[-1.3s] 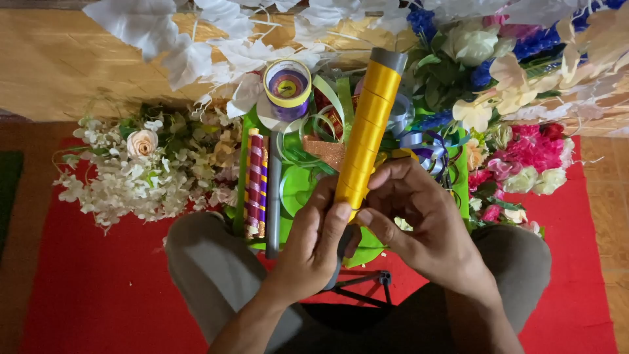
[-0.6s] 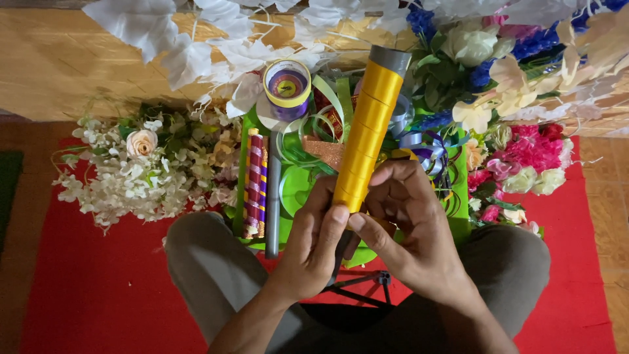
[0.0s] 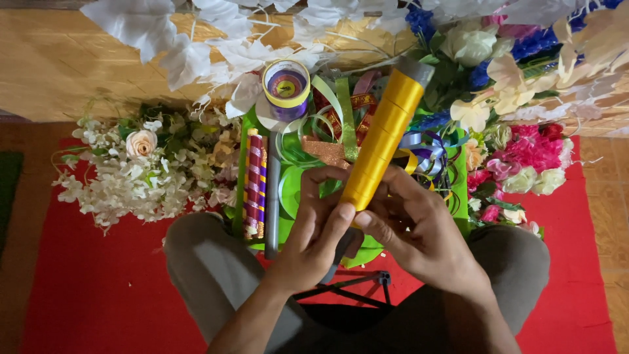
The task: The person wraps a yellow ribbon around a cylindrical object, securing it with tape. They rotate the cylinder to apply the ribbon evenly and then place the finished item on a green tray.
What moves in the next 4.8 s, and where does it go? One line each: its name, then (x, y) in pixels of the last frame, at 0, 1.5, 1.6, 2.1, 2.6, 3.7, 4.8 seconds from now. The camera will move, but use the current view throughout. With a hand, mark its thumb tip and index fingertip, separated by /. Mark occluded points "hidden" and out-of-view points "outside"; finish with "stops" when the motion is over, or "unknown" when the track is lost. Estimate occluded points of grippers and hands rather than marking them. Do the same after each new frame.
gray pipe wrapped in yellow ribbon: (372, 163) (371, 165) (371, 165) (385, 176) (386, 180) (403, 180) (391, 169)
yellow satin ribbon: (357, 206) (358, 223) (356, 225) (361, 230) (364, 232) (378, 232) (369, 224)
left hand: (350, 208)/(353, 186) (340, 203)/(359, 197) (340, 203)/(357, 200) (349, 210)/(364, 200) (352, 209)/(370, 195) (357, 223)/(367, 214) (357, 209)/(368, 208)
right hand: (355, 220)/(347, 188) (366, 225)/(348, 192) (364, 232)/(348, 195) (363, 234)/(353, 213) (371, 238)/(361, 212) (389, 234)/(370, 212) (374, 234)/(356, 172)

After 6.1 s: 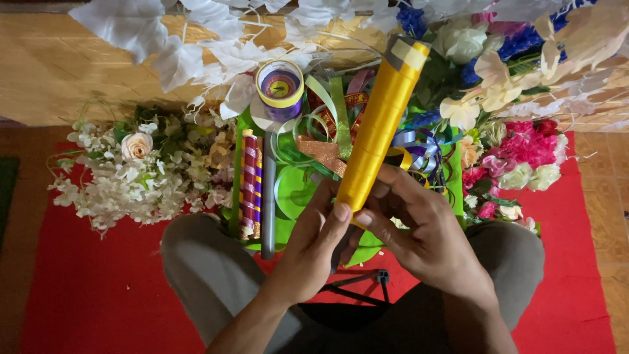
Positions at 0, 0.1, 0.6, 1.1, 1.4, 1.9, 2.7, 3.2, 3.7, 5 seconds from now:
gray pipe wrapped in yellow ribbon: (369, 155) (371, 157) (375, 149) (358, 155) (358, 155) (362, 159) (362, 160) (363, 156) (389, 141) (377, 146)
yellow satin ribbon: (354, 213) (352, 213) (361, 214) (350, 219) (347, 219) (350, 225) (347, 225) (349, 217) (365, 208) (356, 219)
left hand: (347, 207)/(364, 209) (350, 213)/(358, 208) (348, 213)/(371, 207) (339, 201)/(369, 187) (340, 201)/(368, 191) (345, 212)/(361, 201) (341, 228)/(359, 191) (350, 224)/(359, 204) (354, 216)/(371, 188) (347, 219)/(364, 211)
right hand: (358, 219)/(352, 179) (356, 223)/(346, 196) (366, 217)/(358, 179) (357, 213)/(337, 196) (348, 210)/(333, 202) (353, 216)/(333, 204) (357, 226)/(336, 207) (362, 225)/(345, 211) (374, 211)/(364, 183) (368, 223)/(352, 206)

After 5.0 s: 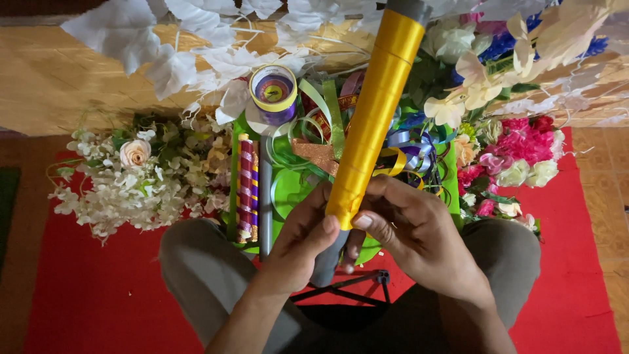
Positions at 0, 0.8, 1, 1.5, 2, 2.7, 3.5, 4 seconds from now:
gray pipe wrapped in yellow ribbon: (364, 148) (357, 144) (360, 144) (360, 138) (367, 138) (365, 140) (371, 136) (388, 136)
left hand: (336, 220)/(353, 212) (340, 231)/(352, 197) (341, 228)/(360, 192) (338, 215)/(352, 207) (340, 215)/(341, 204) (326, 208)/(346, 212) (327, 213)/(345, 214) (346, 216)/(350, 220)
right hand: (355, 223)/(341, 207) (350, 228)/(337, 203) (352, 227)/(337, 208) (352, 217)/(343, 187) (348, 220)/(337, 200) (348, 224)/(336, 200) (356, 222)/(349, 189) (360, 216)/(348, 201)

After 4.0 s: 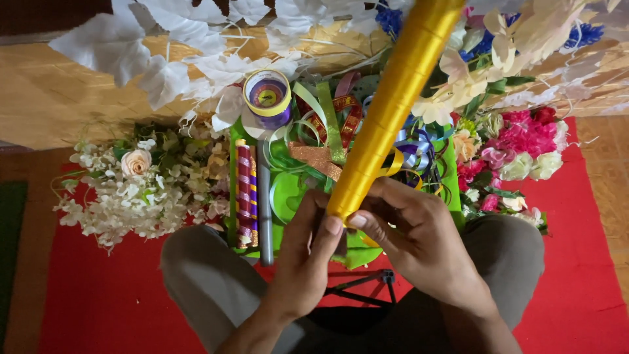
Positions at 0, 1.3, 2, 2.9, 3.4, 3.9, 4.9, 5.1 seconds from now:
gray pipe wrapped in yellow ribbon: (376, 138) (367, 138) (349, 139) (353, 132) (352, 135) (349, 135) (357, 132) (356, 133)
yellow satin ribbon: (344, 213) (343, 220) (336, 231) (342, 218) (341, 228) (341, 225) (342, 222) (340, 228)
left hand: (338, 219)/(343, 223) (329, 218)/(343, 231) (312, 217)/(346, 211) (337, 224)/(343, 212) (327, 225)/(352, 193) (337, 229)/(352, 201) (312, 211)/(349, 215) (312, 216)/(358, 195)
right hand: (350, 219)/(339, 204) (346, 227)/(338, 207) (344, 235)/(325, 214) (350, 226)/(335, 202) (352, 231)/(331, 205) (349, 230)/(332, 206) (352, 222)/(340, 191) (353, 229)/(330, 211)

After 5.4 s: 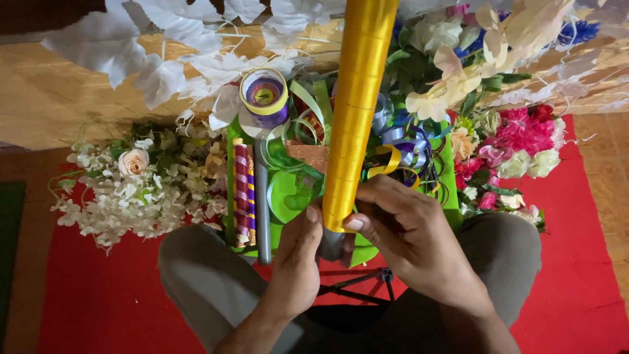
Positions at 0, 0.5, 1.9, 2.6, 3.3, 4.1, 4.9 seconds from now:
gray pipe wrapped in yellow ribbon: (352, 128) (363, 127) (360, 132) (370, 124) (352, 121) (362, 117) (372, 122)
yellow satin ribbon: (340, 222) (339, 219) (336, 230) (346, 221) (337, 216) (345, 206) (352, 222)
left hand: (312, 209)/(343, 228) (335, 226)/(346, 216) (330, 235)/(352, 210) (320, 218)/(348, 210) (326, 216)/(341, 224) (342, 216)/(355, 207) (332, 226)/(366, 215)
right hand: (348, 221)/(337, 203) (348, 229)/(341, 210) (346, 231)/(334, 214) (359, 225)/(342, 211) (349, 220)/(334, 194) (352, 206)/(341, 190) (364, 224)/(346, 206)

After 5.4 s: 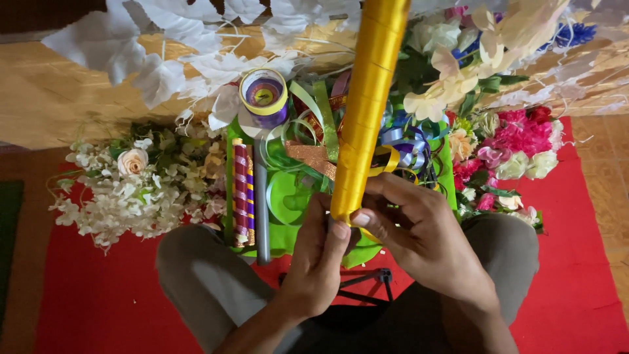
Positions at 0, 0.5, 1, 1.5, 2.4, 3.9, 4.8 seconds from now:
gray pipe wrapped in yellow ribbon: (364, 120) (365, 122) (371, 122) (286, 146) (281, 151) (253, 173) (254, 174)
yellow satin ribbon: (348, 215) (348, 224) (345, 220) (323, 240) (328, 249) stops
left hand: (343, 223)/(347, 228) (329, 221)/(373, 208) (311, 209)/(328, 185) (323, 213)/(318, 194) (327, 249)/(321, 181) (314, 251)/(313, 184) (323, 255)/(318, 192)
right hand: (353, 216)/(343, 199) (358, 228)/(343, 216) (347, 223)/(346, 215) (324, 243)/(330, 235) (335, 249)/(332, 246) (330, 245)/(351, 260) (340, 244)/(354, 260)

